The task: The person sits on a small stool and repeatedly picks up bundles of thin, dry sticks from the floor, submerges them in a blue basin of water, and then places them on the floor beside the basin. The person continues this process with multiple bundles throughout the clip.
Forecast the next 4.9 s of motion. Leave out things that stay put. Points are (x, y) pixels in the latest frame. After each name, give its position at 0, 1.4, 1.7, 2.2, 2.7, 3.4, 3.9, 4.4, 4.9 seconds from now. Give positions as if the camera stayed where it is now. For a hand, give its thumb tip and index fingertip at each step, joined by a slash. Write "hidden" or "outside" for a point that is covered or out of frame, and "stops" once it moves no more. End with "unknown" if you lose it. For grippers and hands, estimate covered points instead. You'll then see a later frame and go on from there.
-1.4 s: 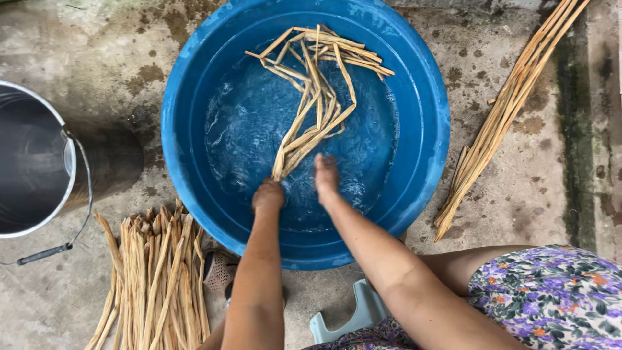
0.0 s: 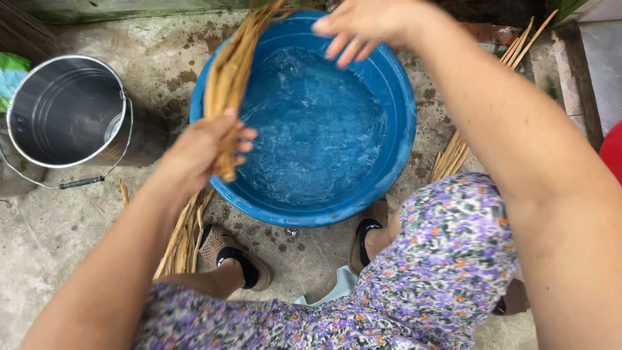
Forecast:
bundle of thin tan sticks: (233, 73) hidden (459, 155) (481, 137) stops
bundle of long tan sticks: hidden hidden hidden hidden (153, 274) (158, 283) (127, 285) outside (245, 69)
left hand: (231, 112)/(242, 128) (218, 58)/(232, 72) (230, 59)/(243, 84) (128, 68)/(155, 84) (158, 256)/(130, 244) (190, 261)/(168, 257) (148, 274)/(138, 265) (16, 223)/outside (305, 122)/(318, 92)
right hand: (322, 30)/(324, 34) outside/(589, 104) (424, 214)/(449, 201) (423, 217)/(444, 207) (442, 196)/(455, 182) (421, 106)/(405, 86) (404, 113)/(391, 99) (393, 134)/(380, 119) (428, 134)/(419, 119)

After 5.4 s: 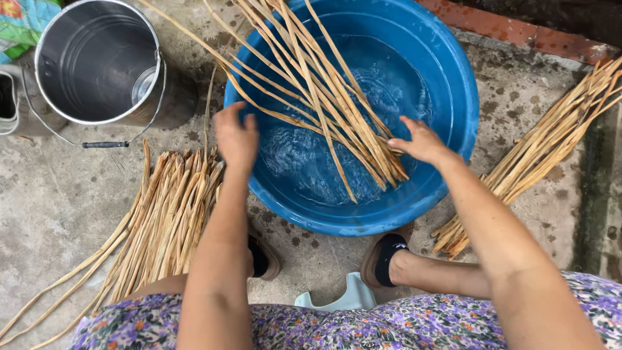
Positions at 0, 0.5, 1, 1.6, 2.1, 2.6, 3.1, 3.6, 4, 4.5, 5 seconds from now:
bundle of long tan sticks: (316, 87) (303, 85) (320, 89) (318, 99) (326, 93) (314, 92) (304, 93) (316, 100) (318, 100) (306, 94) (337, 112)
left hand: (250, 115)/(240, 103) (209, 181)/(199, 183) (161, 139)/(176, 136) (324, 157)/(314, 158) (335, 156)/(348, 155) (326, 152)/(340, 155) (324, 153)/(328, 154) (326, 165)/(335, 172) (339, 162)/(352, 174) (341, 162)/(333, 162) (353, 201)/(349, 198)
right hand: (390, 142)/(403, 115) (333, 171)/(365, 132) (353, 159)/(368, 158) (368, 135)/(369, 137) (348, 144)/(340, 152) (341, 151)/(345, 154) (316, 167)/(332, 161) (317, 164)/(321, 161) (338, 157)/(339, 159) (317, 174)/(321, 169) (331, 147)/(358, 124)

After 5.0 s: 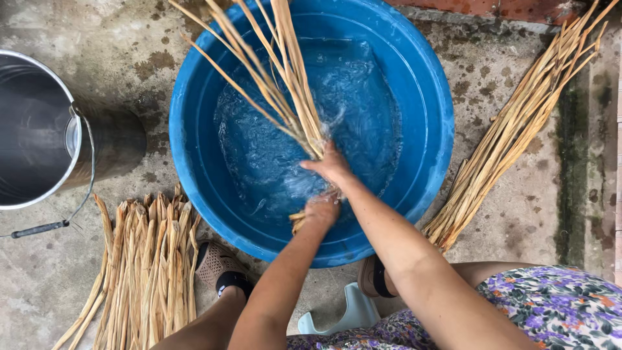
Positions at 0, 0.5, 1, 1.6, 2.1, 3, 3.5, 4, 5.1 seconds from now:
bundle of long tan sticks: (301, 117) (277, 138) (281, 144) (308, 155) (331, 173) (330, 188) (332, 206) (306, 206) (305, 94)
left hand: (337, 199)/(333, 196) (275, 151)/(302, 145) (281, 147)/(298, 141) (325, 175)/(304, 162) (311, 148)/(328, 150) (333, 154)/(336, 151) (360, 182)/(353, 186) (351, 171)/(354, 182) (310, 169)/(310, 176)
right hand: (303, 151)/(327, 121) (275, 172)/(290, 155) (286, 168)/(295, 147) (307, 127)/(315, 112) (315, 143)/(324, 137) (333, 137)/(337, 138) (332, 139)/(335, 140) (410, 98)/(373, 95) (333, 144)/(331, 146)

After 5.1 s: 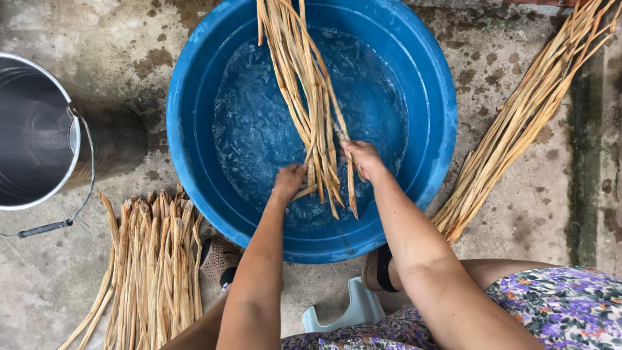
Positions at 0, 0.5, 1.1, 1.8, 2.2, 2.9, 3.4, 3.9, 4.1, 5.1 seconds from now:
bundle of long tan sticks: (306, 87) (306, 92) (301, 102) (308, 105) (309, 109) (315, 101) (318, 100) (291, 104) (291, 104) (299, 107)
left hand: (312, 163)/(313, 170) (322, 189)/(321, 198) (309, 203)/(310, 201) (320, 187)/(316, 186) (300, 182)/(306, 182) (306, 188)/(307, 186) (322, 186)/(308, 183) (313, 173)/(311, 173) (309, 172)/(310, 171) (304, 169)/(311, 172)
right hand: (335, 138)/(333, 139) (330, 156)/(325, 161) (330, 167)/(330, 166) (339, 148)/(349, 144) (338, 162)/(340, 159) (329, 182)/(339, 187) (331, 175)/(333, 171) (300, 204)/(293, 185) (313, 178)/(308, 170) (321, 160)/(322, 160)

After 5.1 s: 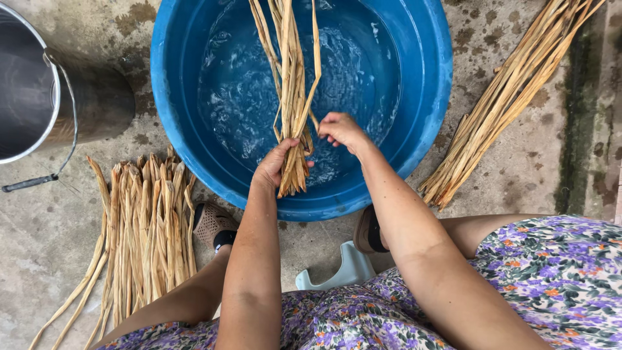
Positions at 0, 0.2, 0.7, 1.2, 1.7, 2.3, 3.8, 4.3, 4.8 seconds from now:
bundle of long tan sticks: (292, 73) (293, 74) (294, 73) (297, 73) (302, 68) (309, 71) (304, 81) (299, 75) (297, 71)
left hand: (297, 138)/(305, 142) (300, 140)/(308, 142) (299, 140)/(308, 141) (298, 140)/(297, 143) (304, 150)/(301, 150) (328, 158)/(311, 137) (320, 159)/(318, 160) (298, 132)/(298, 141) (307, 144)/(300, 146)
right hand: (315, 129)/(316, 129) (309, 138)/(307, 137) (304, 133)/(308, 131) (325, 130)/(331, 135) (309, 154)/(310, 151) (306, 122)/(306, 120) (319, 153)/(317, 147) (314, 152)/(306, 142) (311, 152)/(316, 142)

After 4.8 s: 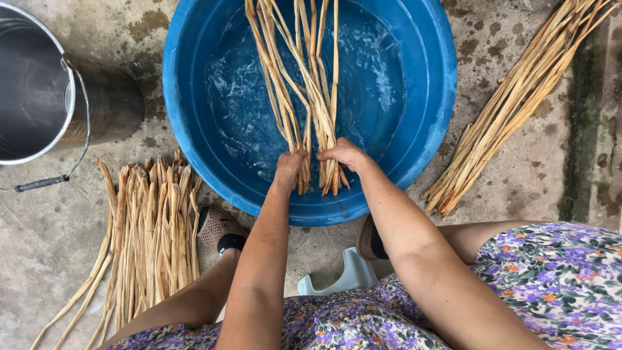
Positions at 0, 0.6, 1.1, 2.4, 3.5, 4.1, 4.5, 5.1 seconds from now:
bundle of long tan sticks: (303, 78) (305, 75) (304, 70) (324, 59) (341, 65) (286, 55) (363, 63) (333, 27)
left hand: (311, 149)/(305, 151) (327, 154)/(315, 138) (317, 166)/(313, 169) (323, 156)/(323, 141) (325, 178)/(326, 170) (282, 132)/(272, 124) (362, 172)/(348, 153) (287, 130)/(285, 127)
right hand: (315, 158)/(321, 147) (308, 140)/(302, 141) (301, 128)/(315, 117) (302, 48)/(303, 58) (333, 43)/(333, 52) (277, 68)/(270, 74) (360, 27)/(356, 38) (348, 100)/(344, 104)

